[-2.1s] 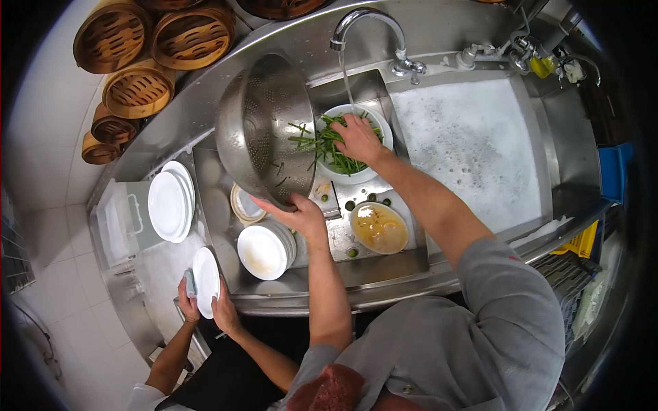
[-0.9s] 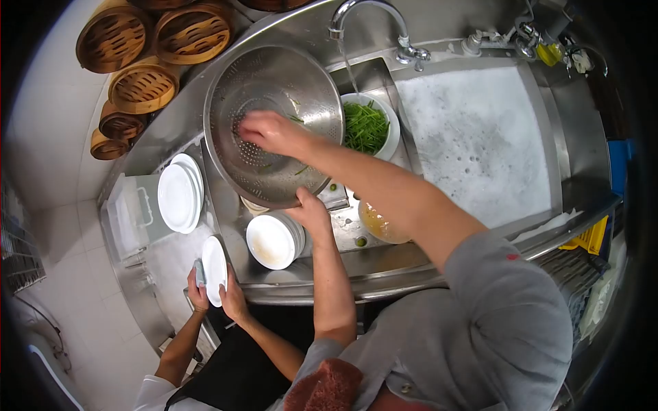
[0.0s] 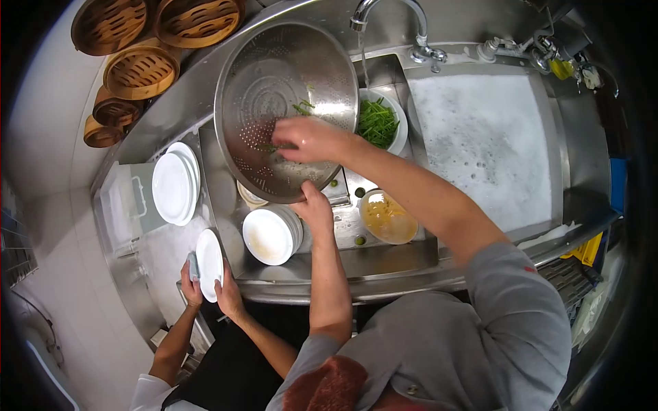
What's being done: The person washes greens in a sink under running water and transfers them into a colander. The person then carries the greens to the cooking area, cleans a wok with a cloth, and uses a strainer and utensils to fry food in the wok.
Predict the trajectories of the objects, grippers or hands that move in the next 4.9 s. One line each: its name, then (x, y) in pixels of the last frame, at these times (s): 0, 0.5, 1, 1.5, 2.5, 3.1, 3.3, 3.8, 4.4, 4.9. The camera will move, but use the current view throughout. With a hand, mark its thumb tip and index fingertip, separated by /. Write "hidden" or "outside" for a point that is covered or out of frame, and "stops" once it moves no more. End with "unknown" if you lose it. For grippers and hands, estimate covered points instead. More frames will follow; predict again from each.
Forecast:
large steel colander: (286, 113) (287, 115) (291, 112) (284, 111) (304, 133) (334, 127) (337, 118) (298, 139) (283, 154) (279, 172)
large white bowl: (371, 126) (371, 126) (371, 126) (371, 126) (371, 126) (371, 126) (371, 126) (371, 126) (365, 130) (357, 101)
bunch of cut greens: (376, 123) (376, 123) (376, 123) (376, 123) (376, 123) (376, 123) (376, 123) (376, 123) (376, 123) (332, 123)
left hand: (305, 181)/(304, 173) (312, 186)/(301, 176) (309, 181)/(297, 170) (304, 183)/(268, 177) (319, 198)/(322, 184) (310, 183)/(300, 171) (308, 176)/(299, 167) (308, 179)/(303, 174) (269, 190)/(265, 183) (266, 223)/(264, 208)
right hand: (285, 153)/(281, 145) (311, 117)/(311, 108) (331, 155)/(331, 147) (375, 138)/(368, 131) (439, 105)/(433, 97) (400, 116)/(394, 97) (398, 93)/(393, 86) (330, 115)/(313, 92) (385, 154)/(388, 138) (388, 126)/(383, 110)

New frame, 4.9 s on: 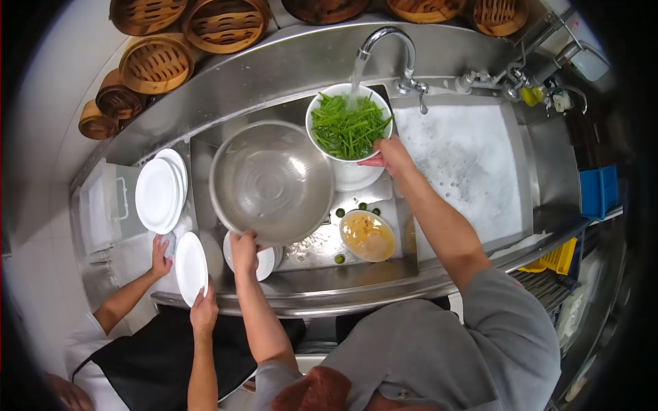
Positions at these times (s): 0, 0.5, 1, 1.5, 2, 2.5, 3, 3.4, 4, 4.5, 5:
large steel colander: (272, 183) (340, 153) stops
large white bowl: (349, 123) (343, 135) (343, 142) stops
bunch of cut greens: (349, 126) (343, 139) (336, 146) (326, 147) (328, 144) (333, 142) (336, 140) (338, 137) (349, 139) stops
left hand: (254, 232)/(252, 219) (315, 191)/(314, 184) (308, 174)/(282, 161) (340, 167)/(316, 150) (335, 168)/(320, 155) (335, 165)/(328, 158) (335, 167)/(327, 159) (346, 159)/(337, 142) (350, 157)/(351, 142) (348, 152)/(350, 141) (372, 149)/(366, 124)
right hand: (375, 147)/(370, 133) (360, 160)/(355, 152) (372, 140)/(378, 129) (341, 163)/(332, 135) (339, 156)/(328, 136) (350, 149)/(336, 138) (341, 150)/(330, 137) (360, 142)/(348, 134) (354, 118)/(346, 118) (355, 116)/(347, 116) (393, 102)/(386, 99)

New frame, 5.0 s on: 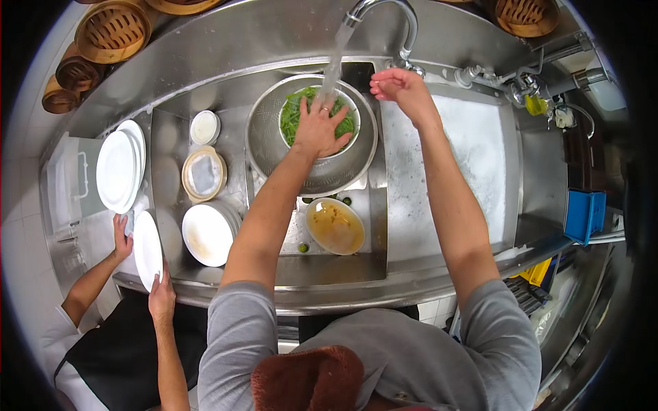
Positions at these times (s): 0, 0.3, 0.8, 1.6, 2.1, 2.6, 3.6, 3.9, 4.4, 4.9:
chrome faucet lever: (418, 74) (417, 87) (410, 76) (413, 83) stops
right hand: (381, 83)/(374, 79) (425, 82)/(423, 76) (403, 79)/(405, 79) (310, 129)/(304, 107) (325, 137)/(313, 121) (337, 121)/(321, 106) (329, 138)/(317, 108) (327, 118)/(312, 97) (324, 133)/(315, 118) (307, 109)/(304, 98)

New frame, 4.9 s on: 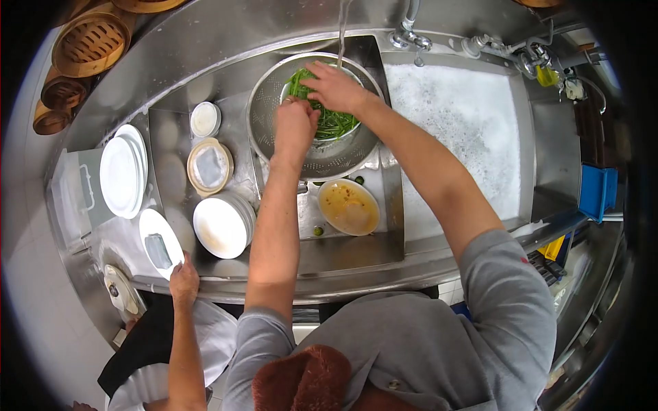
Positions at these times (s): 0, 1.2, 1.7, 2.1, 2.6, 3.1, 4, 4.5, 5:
left hand: (317, 113)/(308, 112) (306, 102)/(310, 95) (323, 130)/(323, 115) (322, 117)/(311, 83) (314, 105)/(310, 74) (318, 112)/(312, 84) (334, 122)/(323, 91) (314, 82)/(319, 77) (329, 72)/(326, 73)
right hand: (309, 90)/(304, 78) (333, 88)/(315, 71) (338, 113)/(329, 105) (331, 117)/(315, 87) (334, 99)/(318, 73) (330, 101)/(315, 83) (328, 98)/(321, 89) (314, 53)/(308, 56) (320, 56)/(310, 51)

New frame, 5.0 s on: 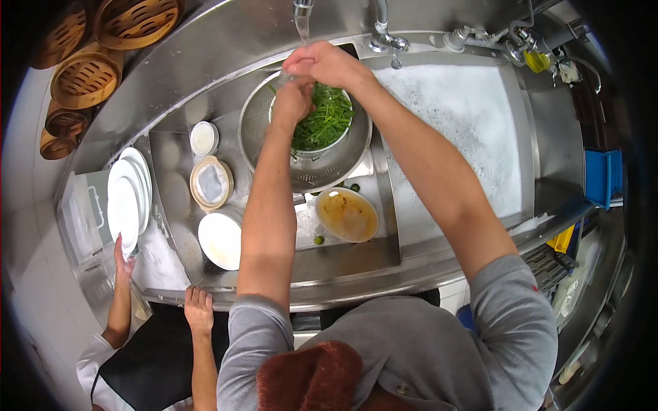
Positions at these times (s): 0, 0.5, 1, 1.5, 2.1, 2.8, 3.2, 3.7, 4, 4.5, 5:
large white bowl: (311, 117) (311, 117) (311, 116) (310, 116) (299, 121) (287, 133) (268, 136) (238, 143) (230, 139) (211, 128) (173, 133)
bunch of cut greens: (319, 118) (315, 116) (311, 114) (307, 113) (291, 126) (279, 137) (256, 140) (225, 147) (214, 139) (198, 134) (182, 140)
left hand: (311, 85)/(309, 86) (316, 89)/(314, 85) (264, 129)/(255, 117) (294, 137)/(296, 120) (286, 154)/(281, 134) (279, 171)/(271, 147) (252, 174)/(250, 149) (216, 179)/(213, 153) (202, 173)/(199, 142) (180, 183)/(154, 129) (153, 218)/(99, 151)
right hand: (297, 71)/(288, 67) (302, 59)/(297, 60) (400, 60)/(404, 59) (312, 104)/(316, 85) (274, 132)/(273, 103) (267, 157)/(271, 113) (247, 165)/(253, 127) (210, 173)/(222, 131) (198, 166)/(214, 119) (180, 168)/(205, 100) (151, 208)/(171, 86)

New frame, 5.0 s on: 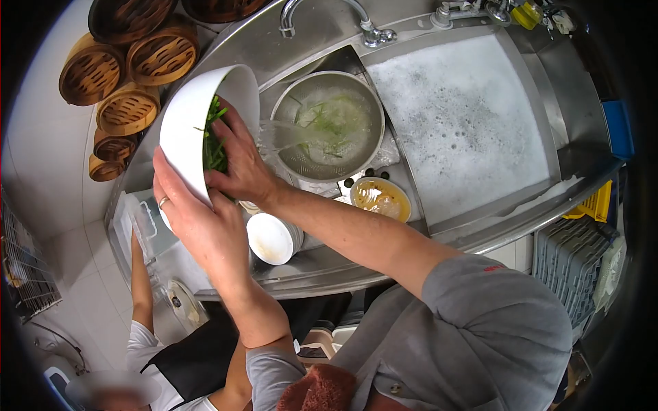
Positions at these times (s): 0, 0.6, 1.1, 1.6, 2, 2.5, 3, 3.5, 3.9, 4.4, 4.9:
large white bowl: (209, 136) (217, 134) (260, 139) (292, 180) (286, 201) (291, 203) (288, 205) (291, 199) (296, 199) (290, 212) (295, 209)
bunch of cut greens: (215, 139) (226, 143) (246, 142) (299, 177) (287, 206) (293, 208) (290, 209) (293, 203) (297, 203) (291, 216) (295, 213)
left hand: (199, 192)/(160, 148) (208, 197)/(169, 156) (265, 179)/(239, 154) (287, 211)/(286, 201) (287, 234)/(276, 218) (291, 238)/(279, 223) (289, 238)/(276, 224) (290, 233)/(278, 214) (292, 232)/(281, 217) (290, 246)/(279, 231) (292, 244)/(281, 229)
right hand: (197, 186)/(202, 106) (199, 197)/(206, 116) (219, 201)/(224, 135) (250, 204)/(246, 190) (266, 180)/(271, 176) (335, 139)/(324, 124) (339, 121)/(335, 117) (273, 140)/(271, 132) (309, 104)/(308, 102) (318, 114)/(318, 114) (318, 100)/(318, 99)

